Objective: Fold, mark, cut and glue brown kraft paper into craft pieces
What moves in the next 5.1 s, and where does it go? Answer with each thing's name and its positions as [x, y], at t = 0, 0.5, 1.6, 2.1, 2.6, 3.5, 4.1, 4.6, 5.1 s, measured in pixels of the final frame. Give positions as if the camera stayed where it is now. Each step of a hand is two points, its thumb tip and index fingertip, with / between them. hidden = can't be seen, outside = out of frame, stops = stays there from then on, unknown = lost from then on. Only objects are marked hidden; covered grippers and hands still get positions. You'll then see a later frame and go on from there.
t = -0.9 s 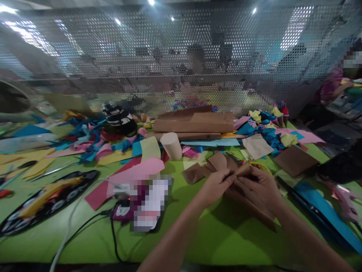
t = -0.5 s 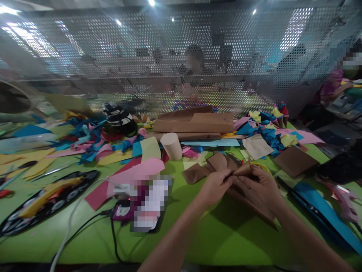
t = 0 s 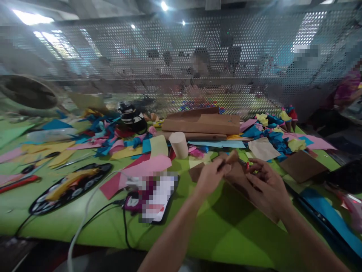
large folded brown kraft paper: [247, 186] [232, 173] [236, 164] stops
small brown paper square: [196, 172] hidden [236, 221] [235, 214] [242, 230] [240, 228] [239, 226] [238, 224] [238, 223]
yellow pencil: hidden hidden hidden hidden hidden [267, 180] [279, 191] [311, 211] [268, 207]
left hand: [225, 165]/[224, 170] [201, 167]/[200, 160] [229, 241]/[233, 219] [230, 239]/[236, 220] [233, 265]/[243, 250] [230, 241]/[243, 233] [245, 256]/[248, 231] [242, 245]/[244, 228] [242, 244]/[244, 226]
right hand: [247, 174]/[247, 162] [247, 203]/[239, 181] [260, 214]/[252, 201] [246, 239]/[235, 230] [257, 219]/[250, 193] [265, 180]/[261, 178] [289, 200]/[280, 195] [311, 223]/[301, 202] [254, 205]/[252, 204]

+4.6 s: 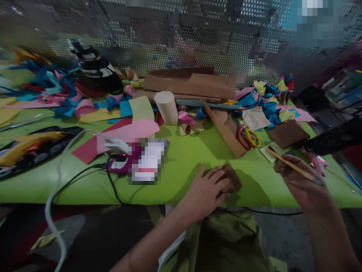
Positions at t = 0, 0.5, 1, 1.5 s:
yellow pencil: [293, 166] [255, 166] stops
right hand: [291, 174]/[285, 160] [243, 165]/[241, 164] [240, 163]/[244, 166] [241, 164]/[245, 169]

